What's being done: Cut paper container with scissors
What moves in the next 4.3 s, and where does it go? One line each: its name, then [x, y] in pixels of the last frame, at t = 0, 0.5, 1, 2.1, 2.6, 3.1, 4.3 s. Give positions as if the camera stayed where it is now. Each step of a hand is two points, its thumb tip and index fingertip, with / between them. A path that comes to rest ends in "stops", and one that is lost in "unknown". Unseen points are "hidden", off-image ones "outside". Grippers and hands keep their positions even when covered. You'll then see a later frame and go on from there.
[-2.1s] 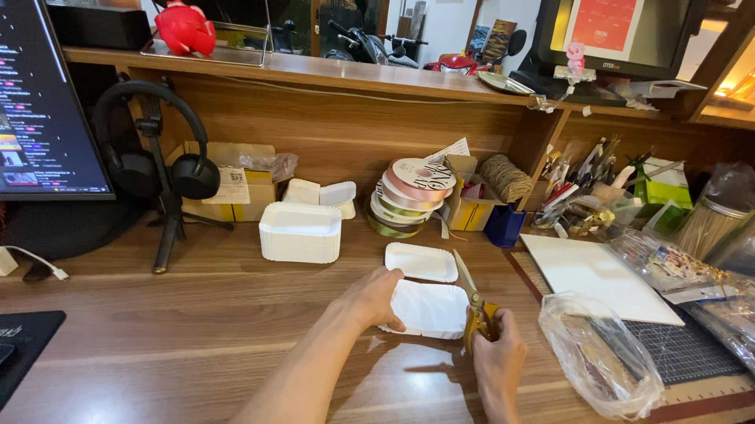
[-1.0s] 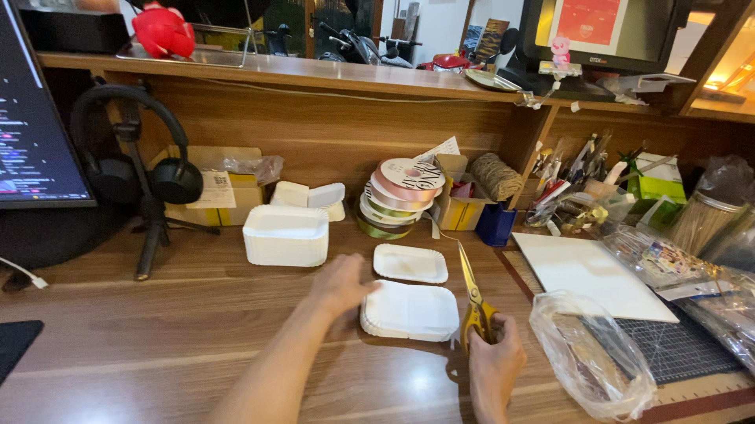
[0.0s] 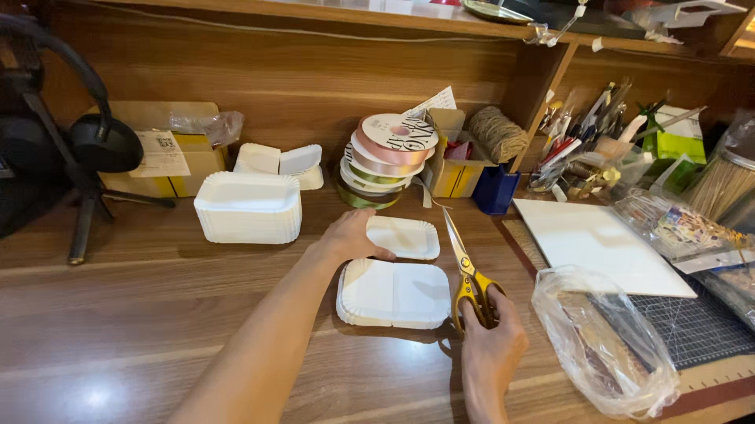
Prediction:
yellow-handled scissors: [468, 273] [468, 272] [475, 268] [407, 318] [412, 314] [411, 317] [418, 319]
white paper tray: [402, 237] [403, 235] [404, 216] [401, 175] [430, 222] [434, 227] [433, 234]
left hand: [393, 260]/[373, 210] [396, 253]/[375, 206] [406, 226]/[376, 191] [379, 199]/[374, 173] [401, 235]/[399, 202] [401, 239]/[401, 202] [402, 245]/[403, 216]
right hand: [466, 301]/[489, 286] [466, 303]/[489, 286] [472, 300]/[493, 286] [396, 331]/[387, 331] [403, 329]/[393, 320] stops

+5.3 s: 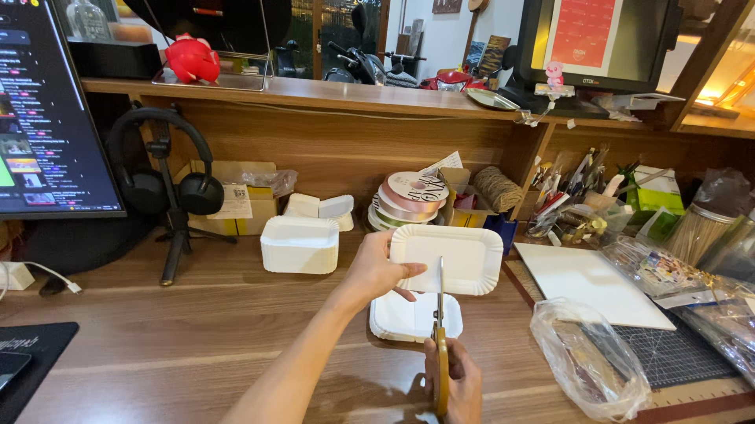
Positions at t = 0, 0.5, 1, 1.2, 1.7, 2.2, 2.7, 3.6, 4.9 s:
yellow-handled scissors: [440, 331] [443, 329] [442, 328] [446, 330] [443, 330] [447, 332] [447, 334] [478, 354] [471, 325]
white paper tray: [446, 260] [451, 270] [447, 268] [452, 276] [448, 276] [452, 285] [451, 290] [424, 315] [420, 314]
left hand: [425, 270]/[427, 248] [429, 281]/[432, 267] [427, 283]/[431, 269] [432, 291]/[434, 275] [429, 293]/[429, 281] [431, 303]/[430, 288] [431, 307]/[430, 288] [406, 315]/[384, 275] [396, 338]/[394, 289]
right hand: [427, 338]/[427, 355] [429, 338]/[429, 353] [428, 338]/[429, 352] [432, 336]/[431, 358] [432, 338]/[431, 355] [434, 336]/[432, 357] [434, 337]/[431, 353] [466, 338]/[471, 350] [451, 331]/[464, 323]

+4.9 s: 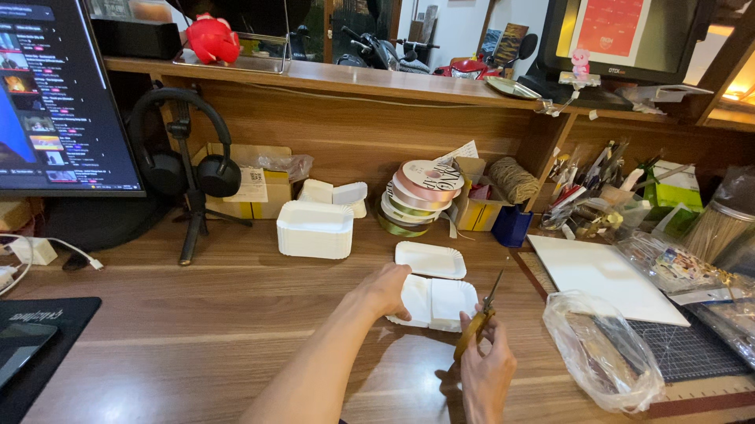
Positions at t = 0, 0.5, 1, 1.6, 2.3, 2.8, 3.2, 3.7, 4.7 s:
yellow-handled scissors: [483, 313] [495, 310] [493, 304] [501, 300] [501, 291] [499, 295] [495, 295] [494, 295] [501, 315]
white paper tray: [429, 260] [429, 260] [429, 260] [429, 260] [429, 260] [433, 262] [432, 261] [434, 251] [440, 216]
left hand: [408, 323]/[406, 276] [406, 327]/[405, 277] [399, 329]/[391, 284] [397, 329]/[384, 292] [402, 262]/[387, 254] [418, 267]/[398, 246] [426, 276]/[402, 250] [426, 254]/[403, 260] [402, 231]/[393, 224]
right hand: [463, 318]/[476, 310] [477, 311]/[487, 320] [473, 297]/[482, 301] [484, 305]/[491, 302] [505, 311]/[519, 302] [502, 314]/[517, 303] [499, 315]/[515, 304] [499, 316]/[514, 304] [488, 326]/[490, 330]

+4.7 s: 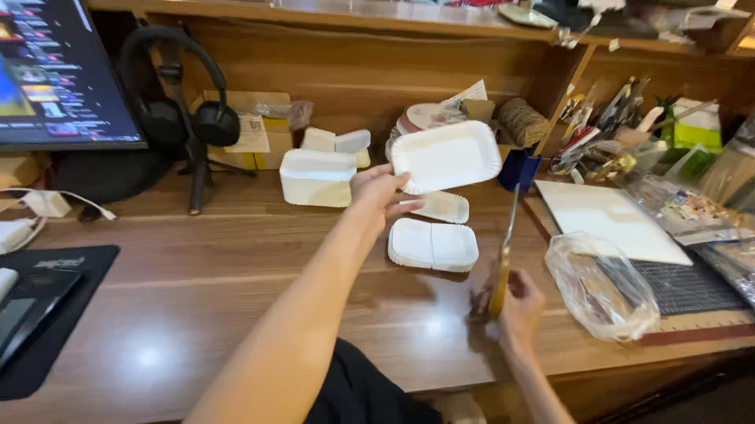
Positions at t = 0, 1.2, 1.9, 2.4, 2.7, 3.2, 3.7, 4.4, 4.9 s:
yellow-handled scissors: [505, 253] [440, 254] [445, 254] [444, 260] [445, 258] [444, 260] [453, 260] stops
white paper tray: [446, 157] [449, 183] [453, 189] [453, 191] [453, 190] [448, 191] [459, 204] [458, 217] [457, 221]
left hand: [408, 173]/[398, 168] [425, 196]/[415, 182] [426, 205]/[424, 192] [429, 205]/[422, 194] [428, 204]/[422, 195] [426, 208]/[421, 195] [436, 222]/[433, 214] [437, 237]/[427, 231] [432, 236]/[423, 223]
right hand: [492, 263]/[494, 268] [440, 271]/[425, 277] [441, 271]/[427, 272] [437, 271]/[430, 277] [434, 272]/[431, 282] [435, 274]/[432, 287] [441, 271]/[437, 286] [441, 273]/[439, 283] [439, 258]/[435, 273]

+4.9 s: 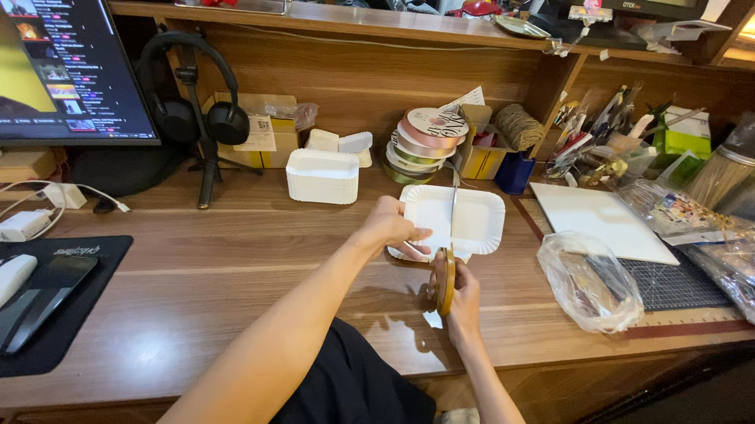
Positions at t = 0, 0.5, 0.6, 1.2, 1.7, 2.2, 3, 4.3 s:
yellow-handled scissors: [449, 251] [455, 253] [476, 257] [495, 264] [492, 246] [490, 249] [506, 250] [492, 239]
white paper tray: [453, 219] [428, 226] [429, 235] [441, 242] [436, 240] [434, 240] stops
left hand: [430, 232]/[422, 221] [422, 229]/[412, 221] [426, 231]/[408, 217] [414, 268]/[406, 232] [414, 258]/[407, 236] [415, 257]/[406, 237] [407, 211]/[392, 204] [431, 217]/[416, 191]
right hand: [435, 253]/[432, 268] [445, 261]/[441, 273] [458, 266]/[462, 272] [479, 259]/[476, 266] [471, 247]/[484, 245] [472, 248]/[482, 251] [490, 248]/[490, 258] [482, 255]/[490, 255]

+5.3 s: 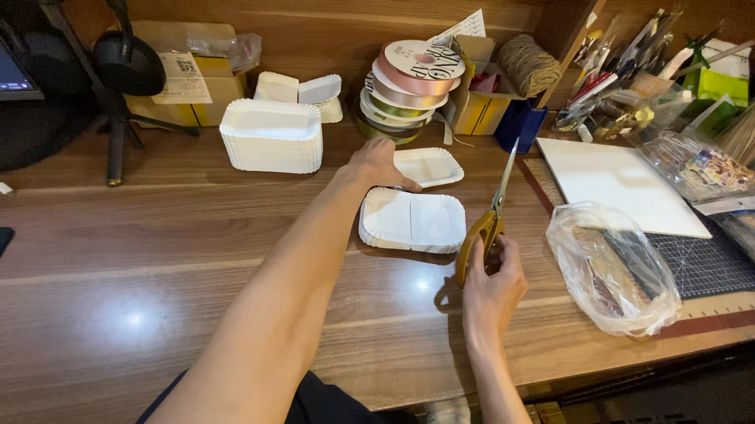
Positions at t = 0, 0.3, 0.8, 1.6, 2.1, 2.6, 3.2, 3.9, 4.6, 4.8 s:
yellow-handled scissors: [493, 216] [492, 215] [493, 216] [495, 220] [421, 239] [427, 236] [430, 231] [428, 231] [432, 234] [435, 240]
white paper tray: [426, 167] [425, 165] [424, 158] [447, 53] [392, 80] [421, 114] [427, 101] [447, 144] [445, 152] [450, 156]
left hand: [418, 186]/[391, 163] [417, 189]/[393, 149] [415, 182]/[401, 128] [400, 72]/[394, 61] [385, 118]/[371, 107] [382, 109]/[375, 90] [402, 114]/[379, 78] [421, 141]/[422, 117] [422, 147]/[420, 126] [425, 151]/[424, 130]
right hand: [481, 238]/[491, 236] [480, 239]/[490, 236] [479, 240]/[489, 236] [473, 235]/[478, 233] [410, 257]/[402, 261] [424, 264]/[403, 253] [426, 261]/[405, 239] [427, 263]/[405, 239] [428, 259]/[407, 242] [425, 257]/[406, 253]

